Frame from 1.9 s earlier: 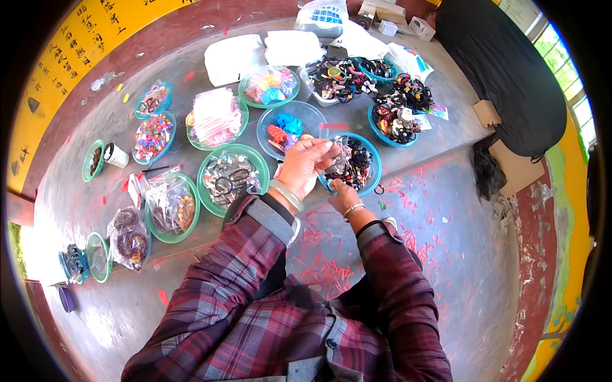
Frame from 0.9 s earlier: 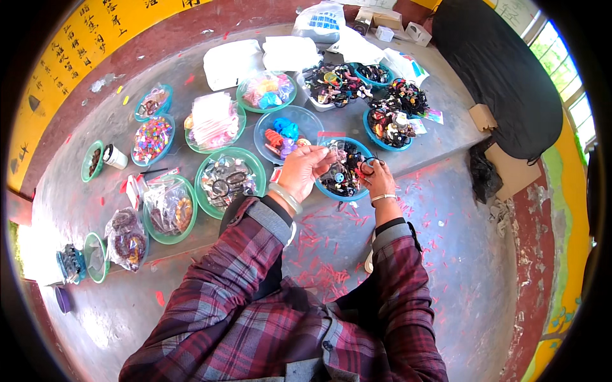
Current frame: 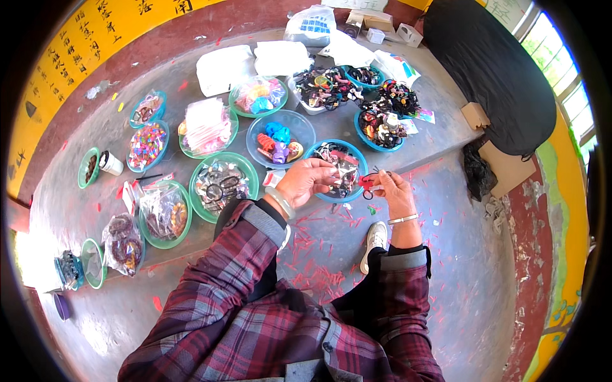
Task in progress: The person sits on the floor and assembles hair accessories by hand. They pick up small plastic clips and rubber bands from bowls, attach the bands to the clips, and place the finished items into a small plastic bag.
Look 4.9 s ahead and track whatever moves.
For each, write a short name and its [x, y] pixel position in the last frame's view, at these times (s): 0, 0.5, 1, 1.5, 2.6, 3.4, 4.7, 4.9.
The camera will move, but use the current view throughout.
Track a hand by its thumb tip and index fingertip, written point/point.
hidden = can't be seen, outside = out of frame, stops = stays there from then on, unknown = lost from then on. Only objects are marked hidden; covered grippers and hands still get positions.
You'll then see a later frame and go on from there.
small clear bag with red strip: [345, 175] [358, 183] [349, 173] [350, 178] [345, 191] [346, 192] [351, 187] [352, 187]
black hair tie with red flower: [367, 183] [370, 178] [360, 174] [370, 169] [359, 184] stops
left hand: [330, 168]/[333, 168] [344, 182]/[350, 181] [338, 172]/[343, 172] [340, 176]/[344, 176] [351, 193]/[356, 189] [347, 179]/[352, 187] [349, 193]/[353, 180] [351, 194]/[355, 182]
right hand: [384, 171]/[376, 181] [387, 168]/[377, 175] [358, 181]/[357, 177] [374, 173]/[374, 171] [364, 190]/[365, 186] [364, 191]/[366, 192] [366, 182]/[368, 180] [355, 190]/[356, 186]

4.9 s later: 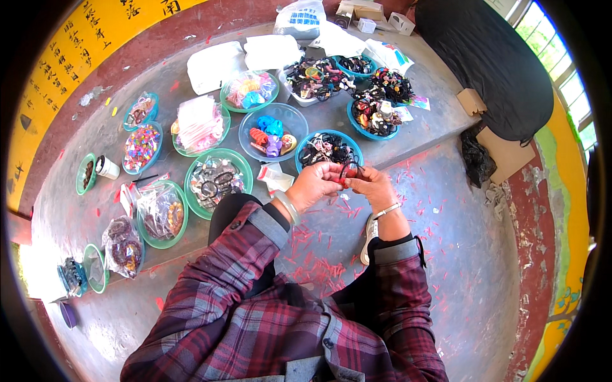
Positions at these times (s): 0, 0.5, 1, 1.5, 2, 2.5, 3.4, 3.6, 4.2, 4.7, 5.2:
small clear bag with red strip: [344, 177] [342, 182] [342, 181] [341, 184] [340, 189] [341, 185] [344, 187] [343, 188] [343, 192] [339, 188] [339, 186]
black hair tie with red flower: [348, 174] [345, 179] [346, 178] [345, 180] [342, 187] [341, 187] [344, 190] [342, 194] [341, 197] [338, 193] [338, 191]
right hand: [347, 180]/[348, 175] [358, 170]/[358, 167] [357, 177]/[359, 171] [353, 178]/[356, 169] [350, 185]/[348, 178] [357, 179]/[357, 172] [352, 185]/[352, 178] [347, 191]/[348, 184] [347, 190]/[347, 185] [346, 189]/[344, 184] [353, 178]/[355, 169]

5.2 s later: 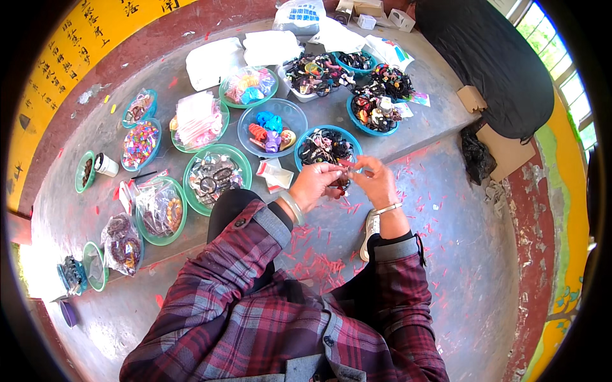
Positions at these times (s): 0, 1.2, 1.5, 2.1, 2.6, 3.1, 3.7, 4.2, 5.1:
left hand: [338, 172]/[345, 172] [334, 163]/[341, 158] [330, 160]/[337, 155] [330, 160]/[337, 155] [330, 159]/[336, 155] [330, 160]/[336, 156] [330, 160]/[337, 156] [340, 169]/[347, 163] [338, 178]/[344, 173]
right hand: [353, 173]/[356, 164] [351, 170]/[350, 170] [353, 168]/[351, 166] [354, 168]/[351, 166] [353, 168]/[350, 166] [353, 168]/[350, 166] [354, 166]/[351, 165] [348, 169]/[348, 162] [349, 176]/[350, 176]

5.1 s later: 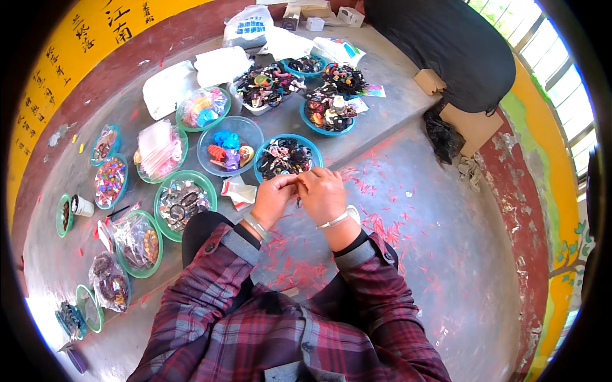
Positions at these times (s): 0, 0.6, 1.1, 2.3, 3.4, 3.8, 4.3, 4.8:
left hand: [295, 185]/[301, 179] [296, 187]/[302, 179] [298, 189]/[301, 181] [297, 180]/[301, 178] [289, 175]/[294, 173] [286, 172]/[292, 171] [290, 171]/[295, 168] [294, 177]/[300, 174]
right hand: [304, 181]/[305, 181] [307, 179]/[307, 182] [304, 181]/[306, 183] [312, 176]/[312, 173] [390, 157]/[388, 154] [309, 185]/[304, 171] [310, 181]/[309, 177] [313, 177]/[311, 174]

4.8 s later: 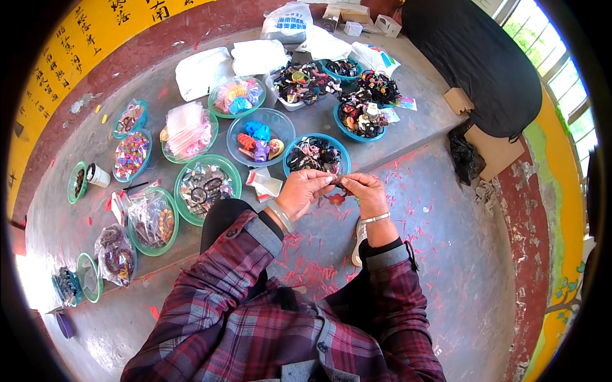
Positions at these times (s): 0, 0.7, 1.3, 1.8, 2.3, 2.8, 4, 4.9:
small clear bag with red strip: [335, 192] [337, 196] [335, 195] [334, 193] [337, 194] [337, 194] [295, 171] hidden
black hair tie with red flower: [336, 197] [337, 201] [335, 201] [334, 197] [338, 200] [340, 198] [298, 174] hidden
left hand: [327, 177]/[333, 175] [323, 175]/[333, 176] [326, 177]/[333, 179] [329, 177]/[334, 179] [328, 174]/[336, 177] [337, 191]/[338, 182] [279, 163]/[285, 157] [214, 153]/[211, 151]
right hand: [345, 180]/[343, 176] [349, 183]/[343, 178] [348, 184]/[342, 182] [342, 182]/[341, 177] [349, 180]/[346, 179] [346, 187]/[345, 185] [376, 172]/[365, 172] [357, 179]/[351, 184]

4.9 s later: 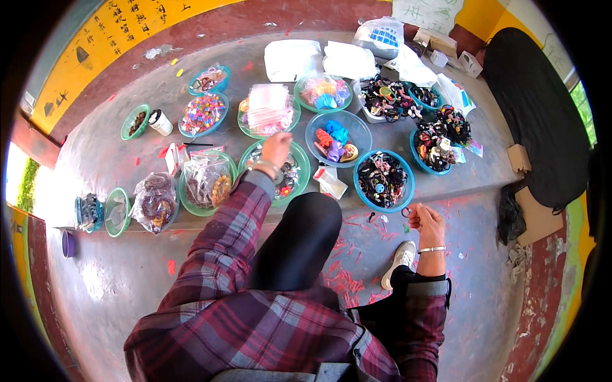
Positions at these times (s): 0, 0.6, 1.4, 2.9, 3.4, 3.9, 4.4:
stack of clear red-striped bags: [330, 182] [328, 179] [332, 181] [396, 209] [397, 213] [400, 215] [394, 219]
left hand: [291, 139]/[288, 136] [335, 187]/[333, 190] [332, 187]/[332, 183] [387, 205]/[389, 205] [389, 208]/[390, 209] [391, 210]/[392, 212] [390, 218]/[387, 221]
right hand: [420, 205]/[412, 208] [415, 207]/[408, 210] [408, 208]/[403, 210] [406, 202]/[407, 205] [408, 205]/[411, 203] [417, 201]/[414, 202] [418, 201]/[417, 202]

